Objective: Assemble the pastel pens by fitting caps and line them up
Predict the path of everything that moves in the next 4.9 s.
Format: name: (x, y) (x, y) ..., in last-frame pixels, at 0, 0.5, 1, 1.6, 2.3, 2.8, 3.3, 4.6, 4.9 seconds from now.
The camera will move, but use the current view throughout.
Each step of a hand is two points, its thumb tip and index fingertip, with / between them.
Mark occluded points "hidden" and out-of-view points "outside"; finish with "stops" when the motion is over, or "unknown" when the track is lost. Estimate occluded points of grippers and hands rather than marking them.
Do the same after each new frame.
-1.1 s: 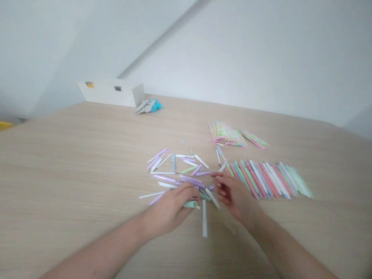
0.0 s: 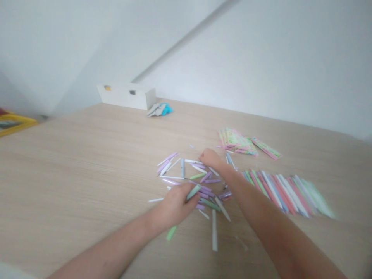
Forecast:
mint green pen barrel: (193, 192) (192, 193) (192, 197) (194, 201) (191, 198) (191, 197) (190, 195) (194, 200) (196, 202)
left hand: (198, 194)/(199, 198) (205, 200)/(209, 199) (206, 203)/(211, 199) (207, 206)/(212, 204) (205, 204)/(210, 201) (205, 202)/(210, 201) (204, 200)/(206, 200) (206, 206)/(206, 207) (208, 211)/(212, 200)
right hand: (198, 156)/(199, 153) (216, 187)/(216, 196) (216, 202)/(213, 208) (212, 206)/(209, 209) (216, 201)/(212, 201) (216, 200)/(212, 200) (214, 205)/(213, 203) (210, 209)/(206, 208) (214, 205)/(213, 207)

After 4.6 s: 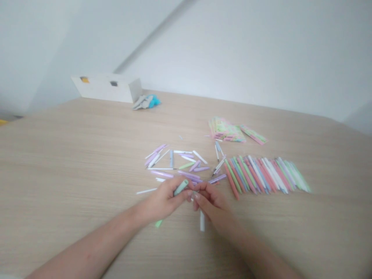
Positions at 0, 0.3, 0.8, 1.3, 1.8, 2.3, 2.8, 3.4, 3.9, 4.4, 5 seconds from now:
mint green pen barrel: (181, 188) (182, 189) (186, 189) (185, 193) (187, 195) (187, 195) (183, 198) (184, 196) (177, 184) (179, 185) (179, 189)
thin white ink refill: (162, 169) (162, 169) (162, 169) (162, 169) (162, 169) (162, 169) (162, 169) (162, 170) (210, 175) (207, 181) (198, 187)
left hand: (192, 192)/(193, 193) (193, 196)/(198, 186) (187, 189)/(199, 188) (190, 196)/(198, 191) (193, 198)/(198, 201) (194, 199)/(198, 205) (191, 200)/(197, 199) (190, 200)/(196, 199) (186, 185)/(192, 182) (186, 187)/(192, 184) (190, 193)/(196, 187)
right hand: (195, 194)/(193, 194) (199, 190)/(199, 192) (202, 192)/(200, 194) (200, 194)/(197, 197) (201, 193)/(197, 193) (200, 192)/(197, 194) (186, 171)/(182, 170) (175, 169)/(174, 170) (226, 173)/(224, 171) (223, 178)/(221, 178) (209, 186)/(211, 186)

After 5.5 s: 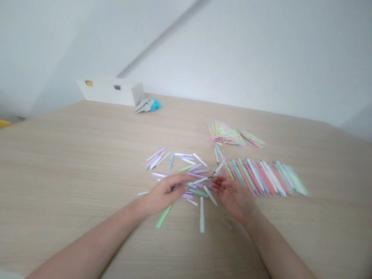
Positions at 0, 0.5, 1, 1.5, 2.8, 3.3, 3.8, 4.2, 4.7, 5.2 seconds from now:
mint green tapered pen tip section: (199, 192) (199, 192) (199, 192) (199, 192) (199, 192) (199, 192) (199, 191) (199, 190) (210, 180) (230, 174)
thin white ink refill: (199, 181) (200, 180) (202, 182) (202, 186) (201, 189) (200, 185) (198, 181) (198, 180) (198, 181) (199, 183)
left hand: (187, 188)/(196, 181) (186, 187)/(194, 180) (187, 188)/(196, 183) (187, 190)/(196, 185) (190, 195)/(197, 188) (188, 191)/(194, 185) stops
right hand: (220, 184)/(219, 178) (217, 179)/(215, 180) (220, 181)/(218, 180) (218, 184)/(215, 182) (211, 188)/(210, 187) (217, 181)/(212, 183) (199, 193)/(198, 191) (201, 191)/(199, 190) (208, 184)/(208, 183) (230, 175)/(232, 169)

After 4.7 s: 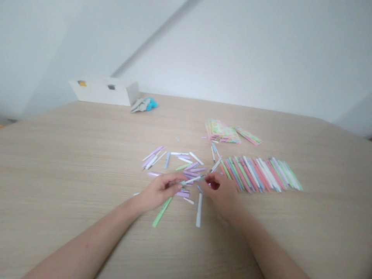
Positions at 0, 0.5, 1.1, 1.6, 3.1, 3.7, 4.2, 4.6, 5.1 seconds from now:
mint green pen barrel: (176, 184) (177, 186) (177, 187) (179, 191) stops
mint green tapered pen tip section: (205, 178) (224, 172) (212, 178) (202, 185) (199, 188) (197, 191) stops
left hand: (183, 187)/(188, 181) (182, 188)/(188, 182) (184, 190)/(190, 184) (186, 194)/(194, 187) stops
right hand: (203, 182)/(204, 181) (225, 173)/(227, 167) (212, 179)/(213, 175) (202, 188)/(204, 183) (203, 190)/(201, 185) (203, 188)/(207, 202) (205, 191)/(202, 189) (203, 189)/(204, 198) (203, 193)/(201, 192)

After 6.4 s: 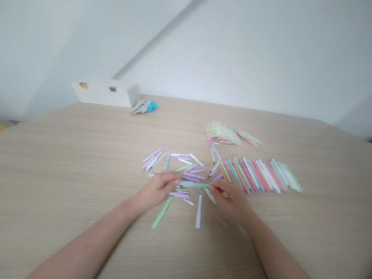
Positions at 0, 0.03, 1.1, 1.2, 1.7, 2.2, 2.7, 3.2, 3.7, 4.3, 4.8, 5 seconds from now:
mint green pen barrel: (185, 184) (185, 184) (181, 173) (181, 172) (181, 171) (179, 170) (181, 172) (184, 180) (194, 168) (231, 166) stops
mint green tapered pen tip section: (202, 186) (202, 186) (196, 171) (195, 171) (195, 169) (193, 168) (194, 171) (195, 184) (205, 178) (236, 176) stops
white tapered pen tip section: (210, 195) (210, 195) (210, 195) (210, 195) (206, 196) (196, 197) stops
left hand: (180, 181)/(184, 183) (180, 181)/(184, 183) (173, 172)/(176, 175) (173, 172)/(176, 175) (173, 172)/(176, 173) (172, 171)/(176, 170) (174, 172)/(178, 171) (177, 176)/(181, 177) (177, 177)/(178, 166) (172, 175)/(176, 168) stops
right hand: (210, 188)/(207, 191) (210, 188)/(208, 191) (218, 182)/(211, 173) (217, 181)/(210, 175) (208, 177)/(202, 173) (194, 177)/(189, 171) (211, 172)/(203, 168) (205, 184)/(201, 183) (210, 183)/(209, 184) (233, 178)/(237, 184) (229, 178)/(232, 183) (221, 194)/(226, 198)

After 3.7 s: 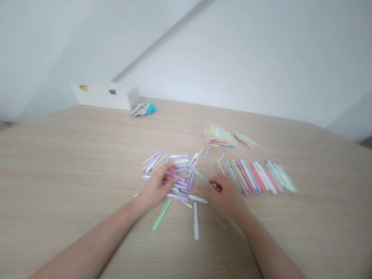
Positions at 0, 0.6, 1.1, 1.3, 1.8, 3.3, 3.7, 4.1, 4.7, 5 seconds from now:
mint green pen barrel: (194, 170) (229, 168) (229, 168) (229, 168) (229, 168) hidden hidden hidden hidden hidden
mint green tapered pen tip section: (204, 179) (234, 178) (233, 177) (233, 177) (233, 177) hidden hidden hidden hidden hidden
white pen barrel: (196, 221) (196, 221) (196, 221) (196, 221) (196, 221) (190, 213) (190, 212) (185, 218) stops
lime green pen barrel: (162, 214) (162, 214) (162, 214) (162, 214) (162, 214) (162, 214) (162, 214) (162, 214) (162, 214) (165, 189)
left hand: (177, 179)/(178, 168) (172, 176)/(175, 170) (171, 176)/(174, 170) (170, 177)/(174, 170) (171, 177)/(176, 173) (186, 238)/(186, 241) (181, 233)/(184, 237) (178, 204)/(171, 200) (172, 205)/(166, 209) (172, 178)/(165, 186)
right hand: (209, 184)/(208, 186) (231, 179)/(235, 185) (227, 179)/(230, 184) (220, 195)/(224, 199) (225, 222)/(224, 221) (205, 189)/(203, 186) (203, 191)/(197, 187) stops

